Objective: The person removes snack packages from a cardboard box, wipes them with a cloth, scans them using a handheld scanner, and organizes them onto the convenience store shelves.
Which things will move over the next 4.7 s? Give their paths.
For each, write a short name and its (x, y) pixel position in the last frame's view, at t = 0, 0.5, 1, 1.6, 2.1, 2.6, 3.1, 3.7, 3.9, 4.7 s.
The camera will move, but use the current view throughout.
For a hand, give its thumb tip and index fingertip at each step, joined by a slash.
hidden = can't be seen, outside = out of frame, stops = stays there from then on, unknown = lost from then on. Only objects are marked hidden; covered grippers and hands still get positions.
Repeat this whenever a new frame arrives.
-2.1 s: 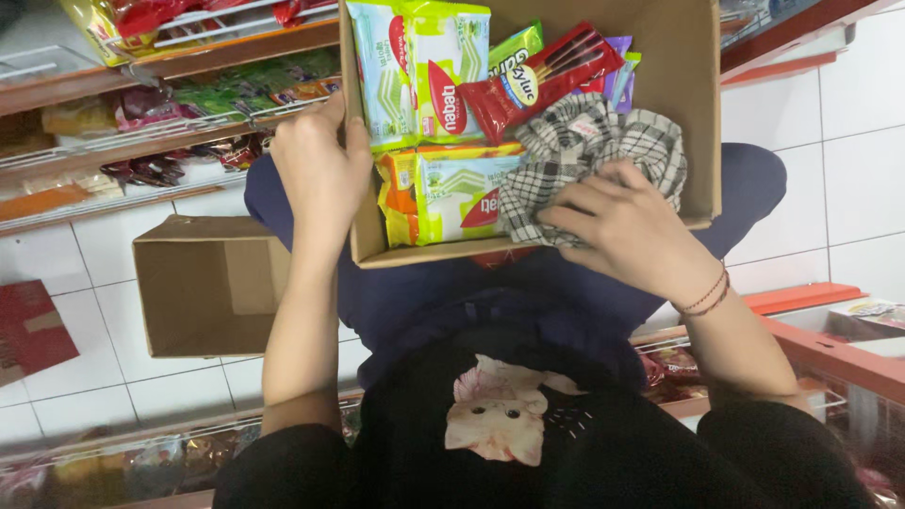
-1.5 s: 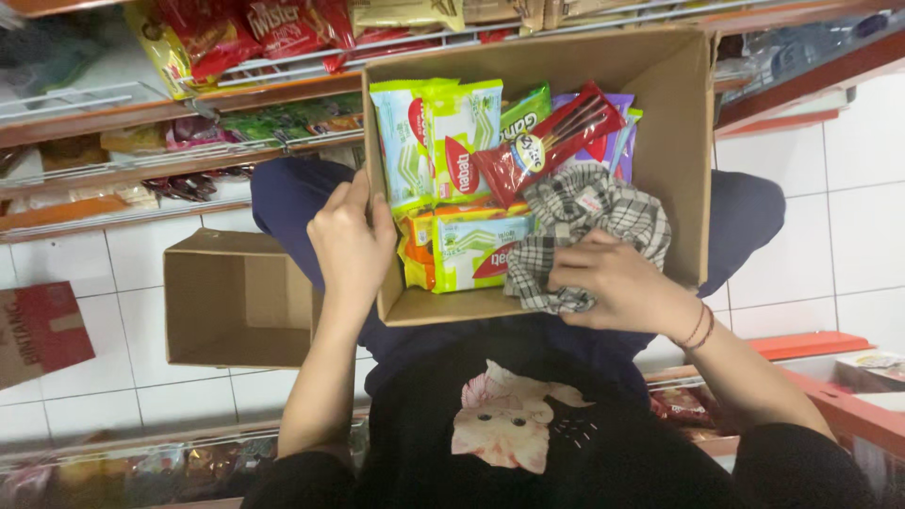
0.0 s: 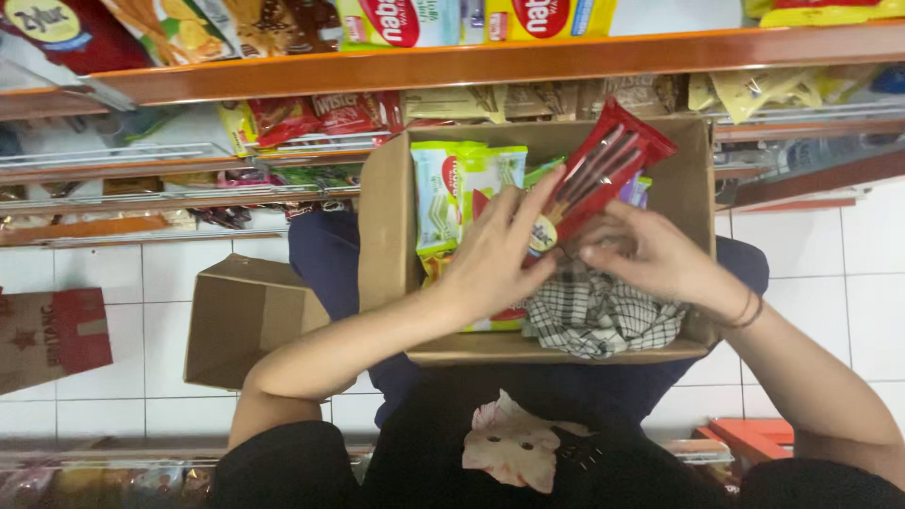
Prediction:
red Zyluc stick snack pack: (594, 181) (543, 200) (753, 188) (810, 229) (797, 239) (822, 222) (794, 196) (742, 159) (726, 147) (871, 154)
black and white checkered cloth: (601, 304) (601, 304) (621, 329) (598, 214) (564, 206) stops
olive green cloth: hidden hidden hidden hidden hidden hidden (581, 243) (660, 150) (646, 138) (622, 209)
black handheld barcode scanner: hidden hidden hidden (618, 323) (604, 320) (620, 324) (653, 324) stops
left hand: (555, 259)/(554, 168) (564, 196)/(523, 115) (608, 346)/(633, 272) (550, 234)/(565, 219) (575, 307)/(585, 304) (586, 304)/(600, 288) (557, 207)/(555, 219) (679, 219)/(722, 139) (650, 201)/(706, 137) (619, 243)/(668, 223)
right hand: (589, 256)/(588, 232) (536, 277)/(552, 192) (728, 186)/(748, 153) (856, 237)/(783, 203) (821, 245)/(766, 207) (861, 245)/(773, 201) (850, 205)/(767, 173) (710, 147)/(649, 113) (707, 154)/(655, 132) outside

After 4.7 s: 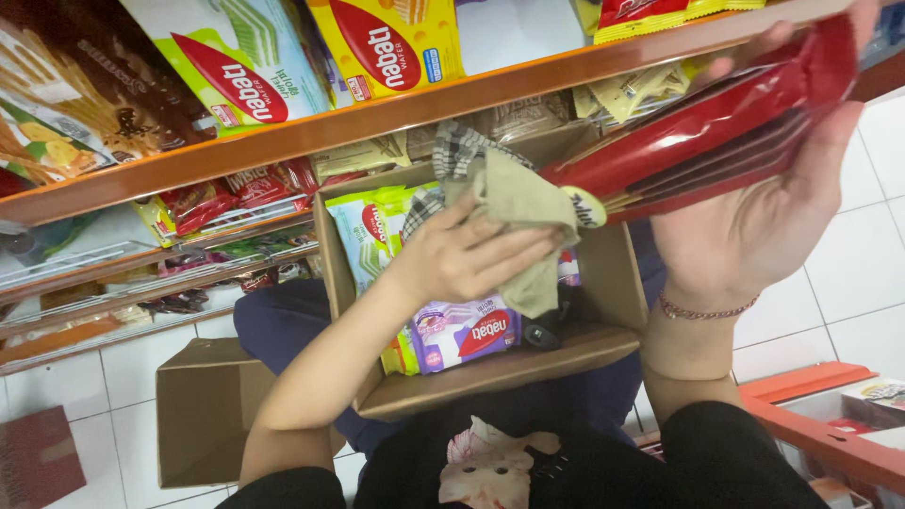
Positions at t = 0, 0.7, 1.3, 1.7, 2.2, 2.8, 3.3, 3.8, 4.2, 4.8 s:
red Zyluc stick snack pack: (700, 139) (593, 170) (545, 148) (582, 168) (625, 191) (668, 220) (650, 194) (634, 162) (627, 163) (640, 215)
black and white checkered cloth: (452, 167) (452, 167) (452, 167) (452, 167) (452, 167) (490, 221) (539, 224) (545, 210) (536, 216) (501, 309)
olive green cloth: (520, 219) (504, 278) (480, 233) (495, 203) (465, 268) (411, 260) stops
left hand: (516, 254)/(548, 230) (526, 307)/(526, 256) (524, 285)/(524, 211) (544, 232)/(537, 167) (465, 296)/(491, 259) (495, 280)/(513, 207) (492, 246)/(495, 184) (571, 248)/(577, 229) (541, 275)/(545, 279) (528, 328)/(500, 245)
right hand: (864, 118)/(820, 62) (625, 94)/(617, 79) (563, 166)/(531, 136) (548, 176)/(504, 138) (752, 166)/(697, 137) (766, 212)/(714, 179) (753, 179)/(696, 143) (660, 155)/(558, 128) (685, 146)/(605, 93) (700, 128)/(673, 111)

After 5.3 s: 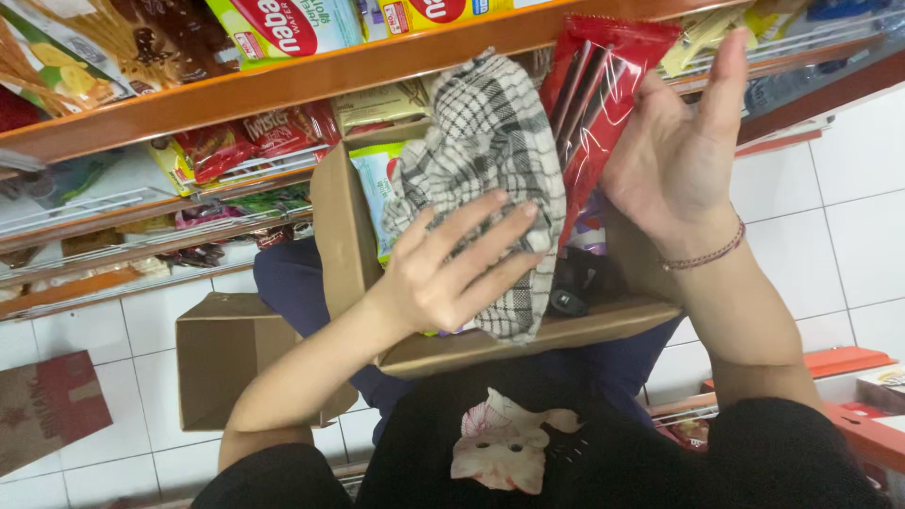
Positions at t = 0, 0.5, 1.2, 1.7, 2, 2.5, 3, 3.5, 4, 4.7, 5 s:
red Zyluc stick snack pack: (597, 113) (574, 122) (635, 121) (716, 168) (759, 201) (770, 212) (715, 185) (631, 115) (598, 178) (590, 175) (571, 159)
black and white checkered cloth: (481, 184) (492, 176) (483, 184) (440, 202) (490, 241) stops
black handheld barcode scanner: (574, 283) (574, 283) (574, 283) (574, 283) (574, 300) (574, 249) (561, 232) (535, 235) (517, 249) (478, 235) (454, 198)
left hand: (510, 265)/(524, 245) (541, 215)/(555, 190) (505, 248)/(530, 230) (541, 256)/(537, 233) (590, 295)/(580, 272) (538, 286)/(560, 208) (545, 332)/(585, 254) (530, 316)/(547, 227) (505, 301)/(499, 233) (481, 285)/(467, 223) (465, 244)/(430, 174)
right hand: (715, 50)/(605, 47) (610, 124)/(557, 127) (755, 70)/(663, 58) (832, 110)/(775, 117) (820, 145)/(771, 170) (831, 158)/(793, 148) (735, 95)/(719, 79) (601, 178)/(605, 100) (619, 211)/(592, 155) (609, 211)/(582, 151) (596, 213)/(579, 114)

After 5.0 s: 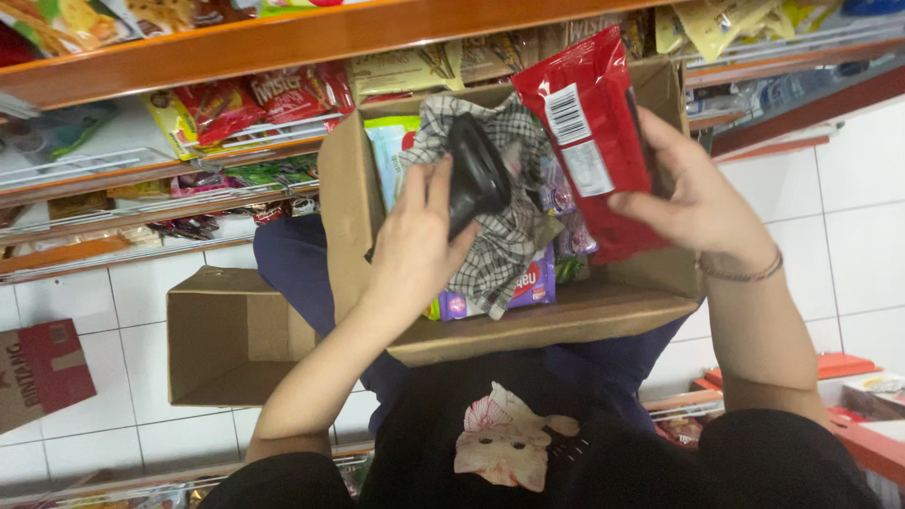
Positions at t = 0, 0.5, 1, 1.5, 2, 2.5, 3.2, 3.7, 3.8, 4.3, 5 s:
red Zyluc stick snack pack: (591, 144) (450, 140) (171, 126) outside outside outside outside outside outside outside outside
black handheld barcode scanner: (470, 177) (437, 209) (406, 240) stops
left hand: (475, 225)/(445, 151) (482, 228)/(410, 111) (232, 230)/(63, 140) outside outside outside (17, 122)/outside (24, 126)/outside (33, 128)/outside (70, 137)/outside (69, 157)/outside
right hand: (611, 202)/(603, 98) (508, 254)/(505, 120) (282, 216)/(238, 138) (27, 131)/outside (28, 72)/outside outside (20, 101)/outside (15, 100)/outside (21, 110)/outside (34, 115)/outside (40, 150)/outside

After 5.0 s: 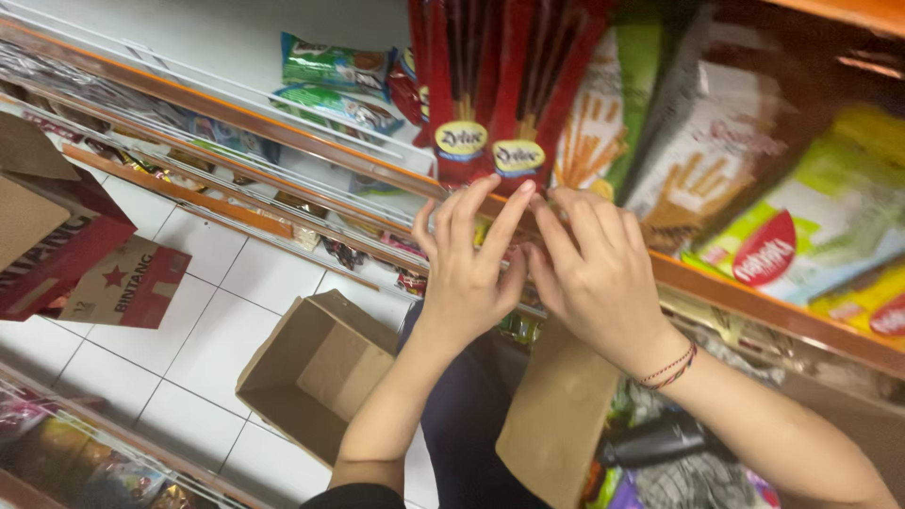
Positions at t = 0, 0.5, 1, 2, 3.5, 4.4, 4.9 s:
purple Nabati wafer pack: hidden hidden (814, 486) (854, 505) outside outside outside
left hand: (517, 249)/(528, 188) (698, 371)/(750, 340) (771, 474)/(787, 468) outside outside outside outside
right hand: (534, 252)/(538, 198) (752, 396)/(762, 366) (845, 461)/(846, 437) (881, 501)/(853, 456) outside outside outside

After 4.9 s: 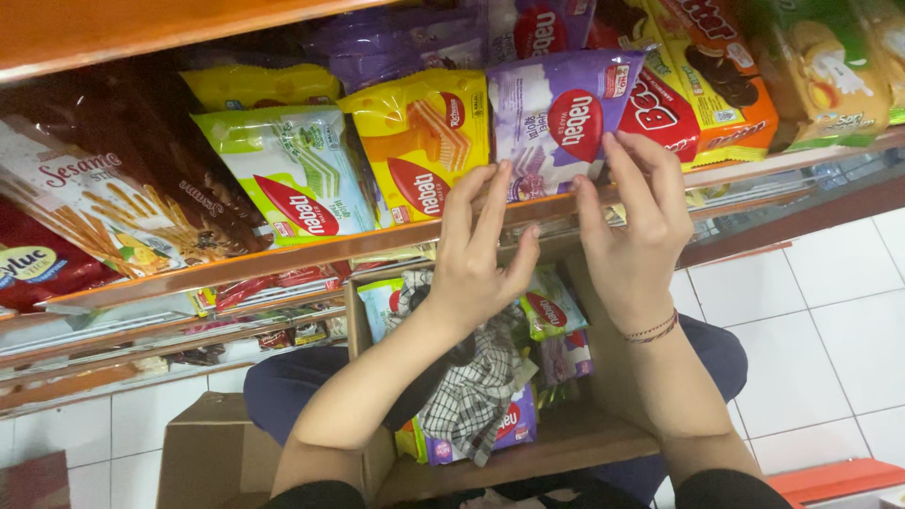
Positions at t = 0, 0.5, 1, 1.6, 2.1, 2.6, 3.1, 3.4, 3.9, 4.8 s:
black and white checkered cloth: (474, 382) (474, 382) (474, 382) (474, 382) (474, 382) (474, 382) (474, 382) (474, 382) (474, 401) (412, 360)
olive green cloth: hidden hidden hidden hidden hidden hidden (444, 329) (442, 326) (439, 323) (565, 338)
black handheld barcode scanner: (424, 382) (424, 382) (424, 382) (424, 382) (447, 365) (465, 351) (494, 445) (472, 463) stops
purple Nabati wafer pack: (563, 124) (556, 163) stops
lime green Nabati wafer pack: (549, 304) (549, 304) (536, 289) (578, 283) (605, 300) (569, 288) (591, 293) (588, 298) (588, 295) (608, 288)
left hand: (530, 229)/(504, 167) (563, 273)/(564, 232) (549, 340)/(543, 332) (563, 315)/(554, 301) (501, 335)/(448, 316) (472, 375)/(469, 295) (472, 441)/(503, 402) (441, 317)/(457, 295) (442, 365)/(450, 322) (586, 402)/(563, 319)
right hand: (584, 180)/(608, 140) (633, 230)/(636, 197) (625, 299)/(606, 285) (615, 306)/(623, 262) (606, 330)/(567, 256) (588, 323)/(538, 257) (614, 332)/(554, 260) (607, 338)/(544, 264) (616, 336)/(546, 259) (651, 354)/(566, 245)

